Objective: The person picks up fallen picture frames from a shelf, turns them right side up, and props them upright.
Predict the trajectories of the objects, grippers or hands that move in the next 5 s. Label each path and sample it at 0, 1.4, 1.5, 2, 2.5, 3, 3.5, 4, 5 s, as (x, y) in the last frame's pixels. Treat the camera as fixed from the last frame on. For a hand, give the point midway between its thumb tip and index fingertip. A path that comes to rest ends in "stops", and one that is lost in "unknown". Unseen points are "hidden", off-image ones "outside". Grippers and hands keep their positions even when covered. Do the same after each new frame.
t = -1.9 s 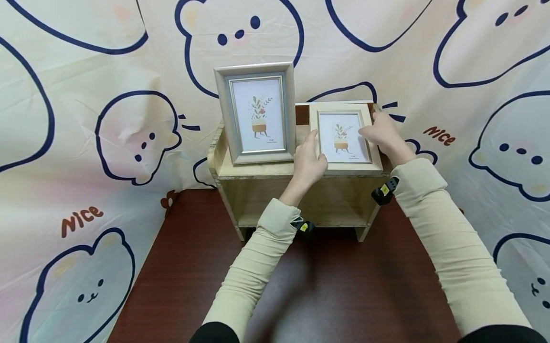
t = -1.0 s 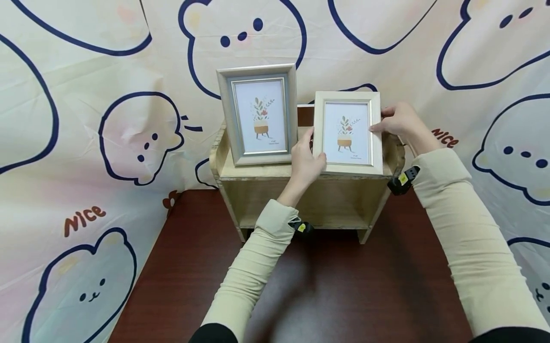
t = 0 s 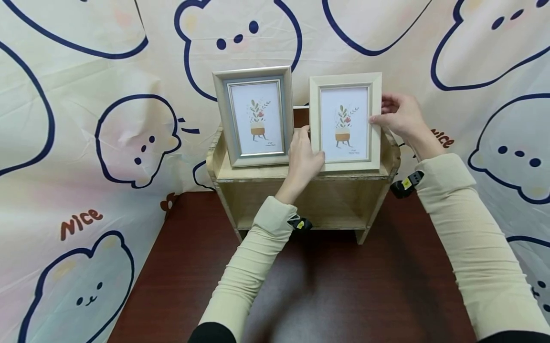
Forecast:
right hand: (368, 108) (372, 100) (374, 94) (371, 76) (367, 75) (362, 74) (356, 72) (357, 69) (339, 89)

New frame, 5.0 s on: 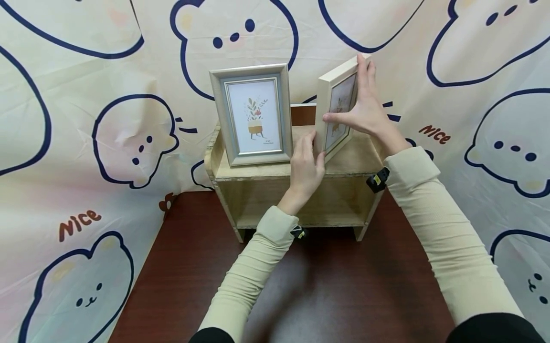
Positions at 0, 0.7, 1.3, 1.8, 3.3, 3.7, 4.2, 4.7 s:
cream wooden picture frame: (340, 111) (338, 111) (339, 111) (337, 110) (337, 110) (337, 111) (336, 110) (328, 109)
left hand: (314, 142) (316, 137) (320, 131) (323, 133) (320, 130) (322, 136) (316, 134) (305, 137)
right hand: (336, 86) (334, 85) (336, 85) (336, 86) (335, 90) (335, 90) (332, 90) (322, 90)

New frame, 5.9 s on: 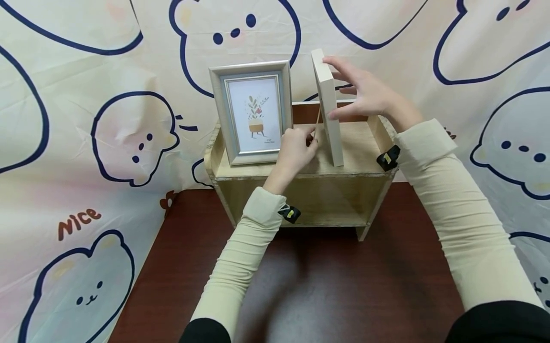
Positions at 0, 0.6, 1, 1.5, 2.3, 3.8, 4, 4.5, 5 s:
cream wooden picture frame: (328, 108) (330, 108) (336, 108) (336, 108) (337, 108) (339, 108) (338, 108) (338, 108) (344, 108)
left hand: (310, 138) (310, 139) (309, 139) (329, 135) (341, 139) (335, 136) stops
right hand: (319, 88) (317, 91) (320, 93) (322, 93) (327, 60) (326, 60) (328, 60) (328, 60) (336, 60)

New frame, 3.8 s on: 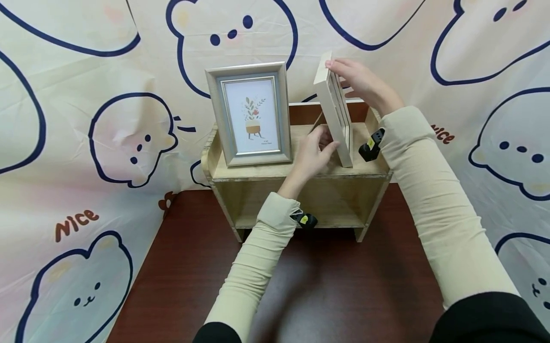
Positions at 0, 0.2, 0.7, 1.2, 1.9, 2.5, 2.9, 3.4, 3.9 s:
left hand: (331, 138) (330, 137) (329, 138) (329, 137) (330, 135) (330, 135) (324, 134) (318, 131) (313, 129)
right hand: (322, 62) (325, 61) (324, 61) (332, 61) (332, 72) (333, 71) (337, 67) (340, 68) (348, 71)

